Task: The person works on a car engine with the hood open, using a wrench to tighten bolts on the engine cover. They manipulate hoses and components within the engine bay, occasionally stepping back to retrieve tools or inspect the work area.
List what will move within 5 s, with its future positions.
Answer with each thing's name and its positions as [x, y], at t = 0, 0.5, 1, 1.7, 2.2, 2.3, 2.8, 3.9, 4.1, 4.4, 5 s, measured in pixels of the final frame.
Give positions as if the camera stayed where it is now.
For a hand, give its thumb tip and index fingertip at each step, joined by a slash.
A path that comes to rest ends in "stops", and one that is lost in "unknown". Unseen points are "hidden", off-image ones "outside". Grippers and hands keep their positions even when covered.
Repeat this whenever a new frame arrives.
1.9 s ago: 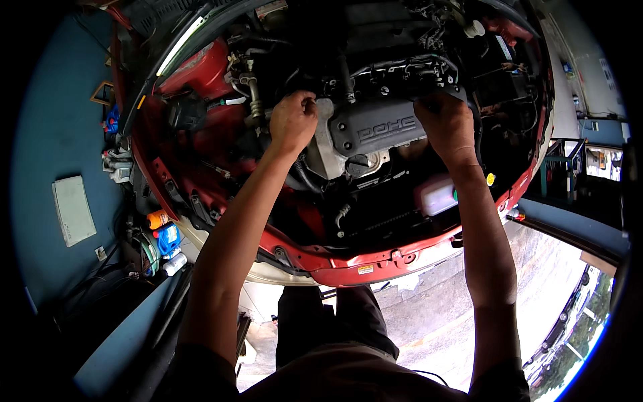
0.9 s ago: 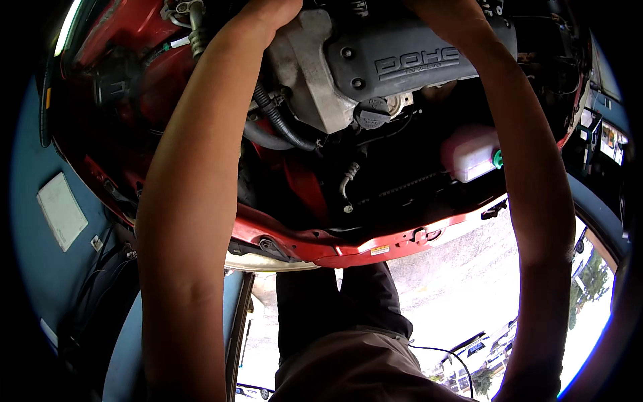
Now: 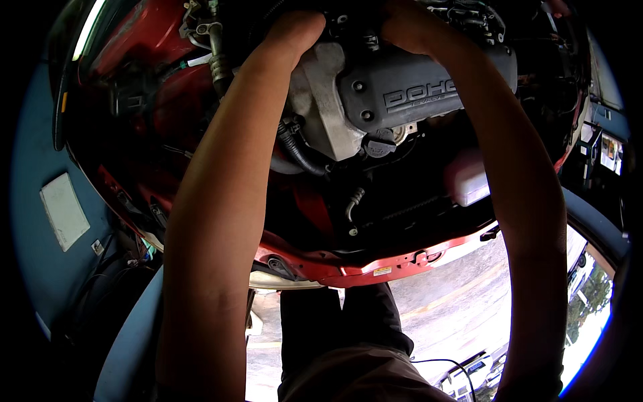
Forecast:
black zip tie: hidden hidden hidden hidden hidden hidden [445, 75] [359, 75] [363, 72] [358, 70] [344, 50]
black wiring harness: hidden hidden [392, 5] [390, 8] [388, 10] [391, 8] outside [419, 3] stops
left hand: [301, 18]/[308, 26] [311, 21]/[305, 16] [307, 31]/[310, 30] [308, 26]/[309, 27] [312, 29]/[311, 31] [312, 26]/[312, 29] [308, 20]/[305, 27] [320, 18]/[318, 12] [321, 20]/[316, 12] [315, 18]/[315, 7] [313, 7]/[310, 9]
right hand: [382, 33]/[378, 36] [379, 35]/[380, 35] [420, 19]/[419, 18] [454, 35]/[454, 34] [403, 26]/[407, 26] [415, 22]/[419, 18] [446, 93]/[437, 109] [378, 91]/[368, 102] [379, 88]/[371, 102] [378, 87]/[369, 104] [358, 59]/[355, 72]

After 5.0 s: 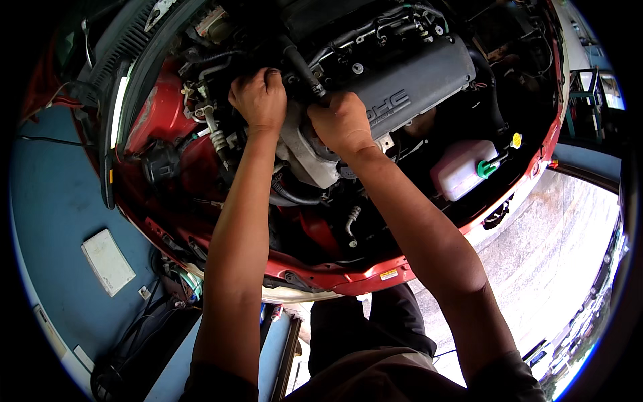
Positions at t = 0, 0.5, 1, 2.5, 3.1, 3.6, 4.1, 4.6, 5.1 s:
black zip tie: [300, 103] [294, 97] [304, 88] [294, 78] [297, 77] [293, 75] [289, 72] [285, 70] [287, 81]
left hand: [271, 73]/[272, 73] [284, 66]/[282, 68] [275, 57]/[273, 56] [286, 77]/[290, 69] [291, 81]/[293, 76] [276, 75]/[274, 69] [275, 76]/[276, 69] [286, 77]/[281, 73] [293, 88]/[285, 79]
right hand: [312, 107]/[315, 116] [309, 105]/[313, 115] [312, 108]/[311, 100] [299, 78]/[299, 80] [302, 75]/[313, 79] [273, 75]/[281, 81] [290, 64]/[310, 72] [279, 76]/[291, 85] [284, 77]/[298, 85]

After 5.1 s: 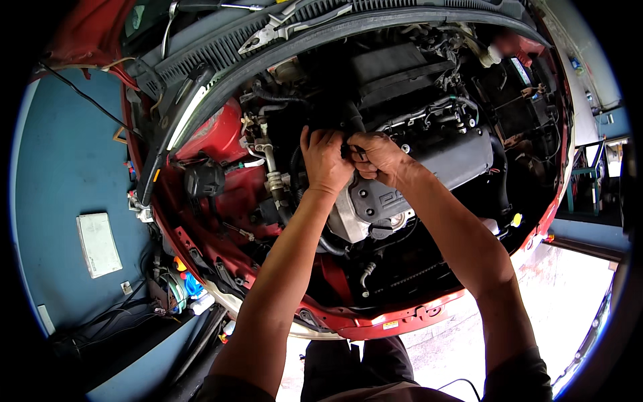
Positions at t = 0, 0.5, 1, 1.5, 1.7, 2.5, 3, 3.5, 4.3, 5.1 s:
black wiring harness: [407, 117] [398, 117] [393, 105] stops
left hand: [348, 149]/[343, 140] [336, 147]/[338, 134] [333, 156]/[330, 132] [316, 287]/[317, 270] [331, 289]/[332, 275] [362, 346]/[361, 342] [345, 387]/[345, 385] [373, 383]/[374, 378] [345, 369]/[345, 366] [386, 395]/[387, 394]
right hand: [348, 140]/[359, 152] [459, 225]/[454, 232] outside outside [437, 394]/[433, 393] [465, 378]/[463, 378] [536, 284]/[535, 284] [520, 288]/[519, 287] [518, 320]/[517, 319] [405, 318]/[402, 299]

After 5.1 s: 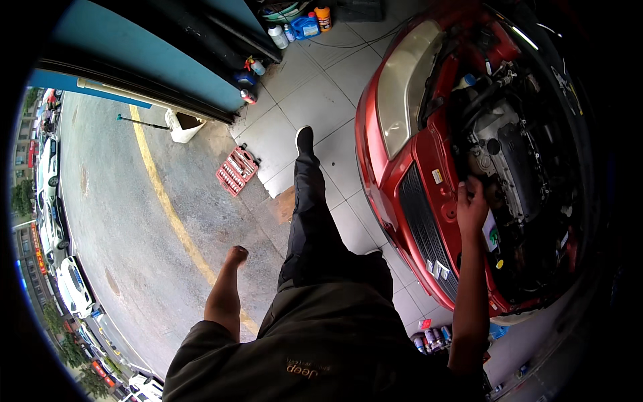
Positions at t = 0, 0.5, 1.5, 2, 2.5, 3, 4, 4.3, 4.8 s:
black zip tie: hidden hidden [261, 133] [276, 112] [369, 125] [468, 185] [530, 174] [531, 166] [529, 162]
left hand: [243, 249]/[243, 250] [255, 137]/[256, 141] [259, 130]/[259, 130] [283, 109]/[285, 113] [358, 138]/[359, 134] [461, 168]/[457, 165] [526, 157]/[531, 154] [526, 153]/[530, 151] [531, 151]/[534, 150]
right hand: [462, 185]/[471, 178] [502, 129]/[507, 117] [486, 108]/[502, 106] [454, 112]/[472, 115] [378, 121]/[380, 119] [471, 215]/[469, 215] [529, 181]/[524, 180] [530, 173]/[525, 173] [529, 167]/[525, 166]

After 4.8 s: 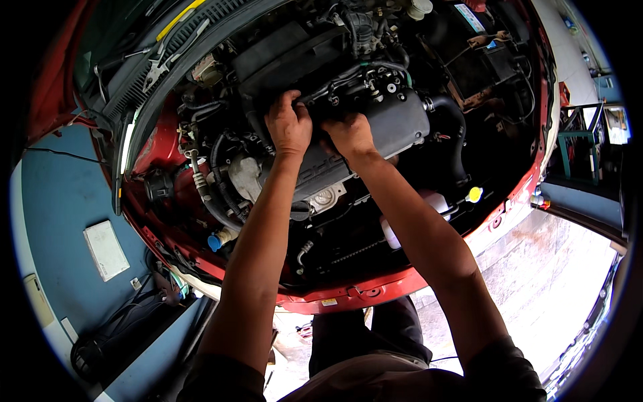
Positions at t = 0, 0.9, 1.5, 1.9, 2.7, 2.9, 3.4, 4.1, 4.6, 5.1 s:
black zip tie: [315, 120] [313, 109] [310, 91] [314, 94] [315, 92] [314, 93] [314, 93] [311, 91] [305, 84] hidden
left hand: [298, 101]/[298, 93] [306, 89]/[302, 87] [308, 98]/[306, 92] [310, 97]/[309, 92] [311, 96]/[310, 93] [311, 96]/[309, 91] [310, 95]/[309, 91] [309, 93]/[309, 88] [306, 89]/[303, 86] [304, 90]/[302, 86]
right hand: [324, 121]/[322, 130] [321, 124]/[317, 116] [313, 91]/[313, 94] [317, 95]/[320, 104] [318, 91]/[322, 101] [318, 92]/[322, 101] [317, 92]/[321, 103] [317, 94]/[322, 103] [292, 87]/[303, 96] [298, 84]/[305, 91]

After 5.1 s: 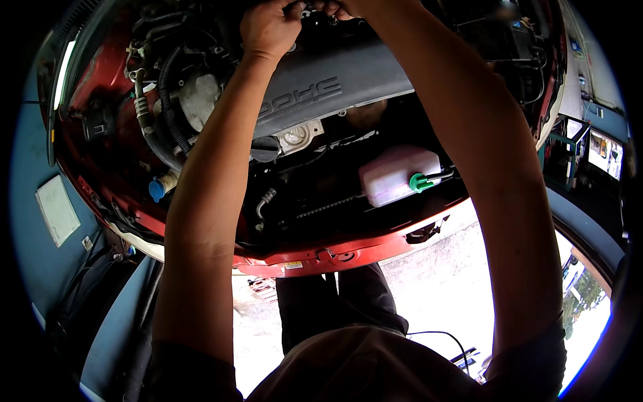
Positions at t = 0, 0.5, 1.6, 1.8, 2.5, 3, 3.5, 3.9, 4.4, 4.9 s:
left hand: [296, 4]/outside [291, 5]/[290, 1] [293, 7]/[292, 9] [296, 8]/[298, 5] [298, 206]/[301, 194] [272, 227]/[275, 221] [398, 224]/[393, 219] [439, 219]/[435, 216] [544, 145]/[541, 142] [547, 107]/[541, 106]
right hand: outside/[298, 2] outside outside outside [413, 345]/[410, 345] [387, 349]/[383, 348] [413, 337]/[409, 335] [473, 307]/[470, 306] [493, 283]/[488, 283] [545, 213]/[541, 221]

